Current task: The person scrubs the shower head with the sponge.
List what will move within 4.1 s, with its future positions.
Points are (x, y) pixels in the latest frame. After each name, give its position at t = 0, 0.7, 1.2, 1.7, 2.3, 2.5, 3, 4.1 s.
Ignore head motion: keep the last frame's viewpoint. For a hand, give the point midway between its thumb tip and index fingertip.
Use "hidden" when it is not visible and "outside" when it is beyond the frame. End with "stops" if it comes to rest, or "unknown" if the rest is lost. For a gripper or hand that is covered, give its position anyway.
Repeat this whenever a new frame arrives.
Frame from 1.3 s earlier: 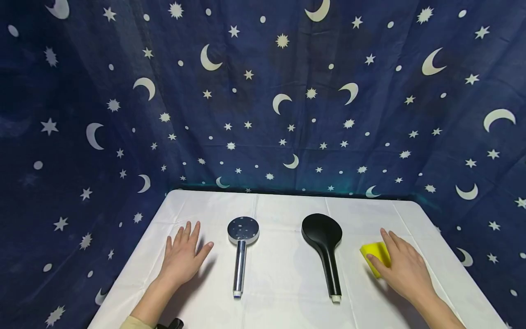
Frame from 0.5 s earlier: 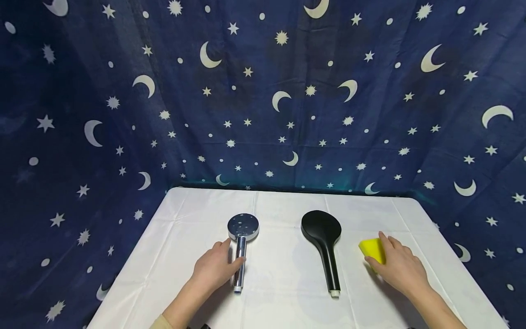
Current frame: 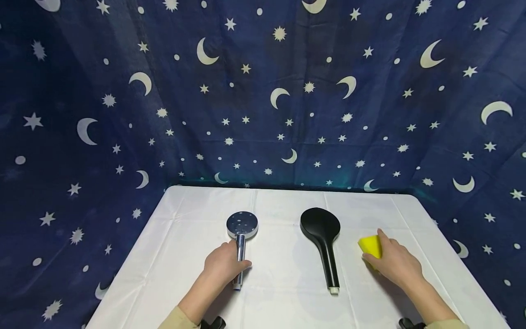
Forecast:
chrome shower head: (241, 238) (242, 237) (244, 234) (253, 212) (273, 211) (275, 213) (274, 211) (271, 211)
yellow sponge: (371, 246) (370, 246) (371, 242) (354, 218) (320, 195) (312, 189) (296, 200) (288, 197)
left hand: (245, 260) (244, 254) (243, 250) (252, 226) (270, 225) (272, 229) (274, 228) (263, 222)
right hand: (377, 244) (377, 246) (378, 240) (359, 214) (323, 196) (314, 191) (297, 205) (288, 201)

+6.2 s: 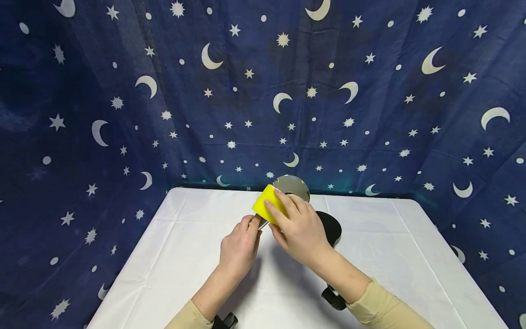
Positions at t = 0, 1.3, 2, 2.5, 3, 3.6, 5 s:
chrome shower head: (291, 186) (271, 212) (272, 211) (270, 209) (266, 212) (270, 210) (275, 218)
yellow sponge: (269, 204) (288, 199) (307, 187) (287, 200) (279, 201) (298, 189) (298, 186)
left hand: (262, 225) (262, 223) (261, 222) (261, 221) (262, 224) (265, 225) (276, 243)
right hand: (272, 213) (292, 209) (310, 193) (289, 208) (283, 208) (300, 195) (300, 185)

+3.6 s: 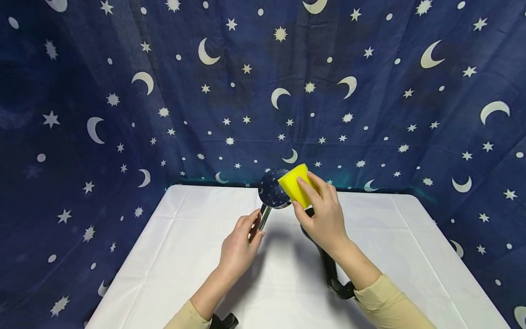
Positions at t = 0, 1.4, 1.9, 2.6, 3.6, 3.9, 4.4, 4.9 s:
chrome shower head: (268, 207) (273, 214) (274, 218) (269, 213) (270, 214) (266, 214) (272, 212) (275, 215)
yellow sponge: (296, 186) (296, 183) (288, 184) (290, 205) (284, 193) (275, 203) (284, 189) (291, 187)
left hand: (264, 222) (275, 239) (275, 241) (273, 234) (276, 234) (274, 232) (275, 231) (278, 236)
right hand: (298, 192) (298, 182) (293, 187) (295, 200) (287, 198) (279, 212) (289, 197) (294, 191)

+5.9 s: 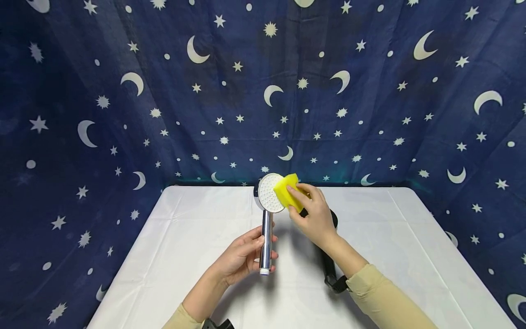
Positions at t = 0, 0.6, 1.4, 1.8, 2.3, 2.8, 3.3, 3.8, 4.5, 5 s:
chrome shower head: (268, 213) (258, 207) (258, 209) (260, 211) (255, 206) (262, 209) (265, 218) (265, 211) (258, 224) (263, 191)
yellow sponge: (287, 193) (271, 222) (272, 228) (277, 201) (269, 210) (288, 191) (291, 183) (289, 181) (265, 206) (262, 214)
left hand: (271, 232) (262, 226) (263, 229) (264, 231) (261, 228) (267, 228) (268, 238) (265, 235) (262, 230) (265, 238)
right hand: (292, 199) (275, 229) (278, 236) (281, 209) (274, 219) (290, 190) (297, 181) (294, 183) (269, 219) (267, 226)

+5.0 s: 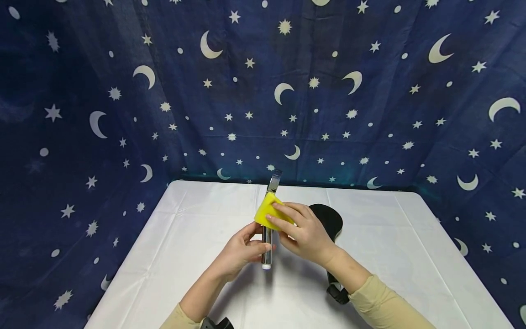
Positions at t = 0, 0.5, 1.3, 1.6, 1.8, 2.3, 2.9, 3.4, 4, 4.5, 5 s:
chrome shower head: (272, 189) (264, 205) (264, 198) (264, 202) (266, 194) (262, 203) (265, 205) (266, 205) (266, 210) (272, 209) (275, 211)
yellow sponge: (271, 212) (272, 233) (265, 218) (262, 223) (262, 212) (278, 188) (281, 187) (295, 182) (275, 195) (284, 186) (283, 181)
left hand: (273, 236) (268, 230) stops
right hand: (275, 225) (277, 236) (270, 226) (266, 232) (266, 218) (279, 199) (285, 196) (297, 188) (277, 204) (284, 192) (284, 186)

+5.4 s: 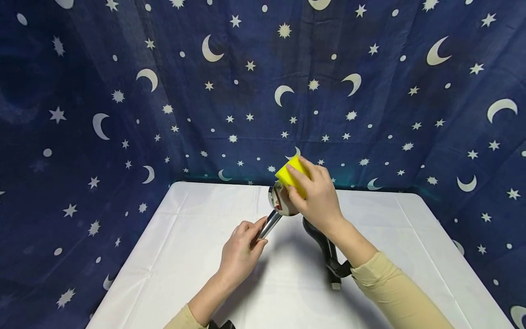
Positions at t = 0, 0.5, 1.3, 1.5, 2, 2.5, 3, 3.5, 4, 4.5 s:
chrome shower head: (277, 213) (267, 228) (277, 214) (276, 214) (280, 217) (270, 226) (277, 213) (269, 201) (264, 199) (270, 186)
yellow sponge: (291, 175) (266, 194) (308, 191) (305, 187) (286, 183) (269, 196) (301, 178) (301, 186) (281, 199) (273, 208)
right hand: (291, 178) (269, 203) (313, 181) (310, 178) (288, 189) (275, 210) (302, 174) (305, 181) (283, 205) (275, 215)

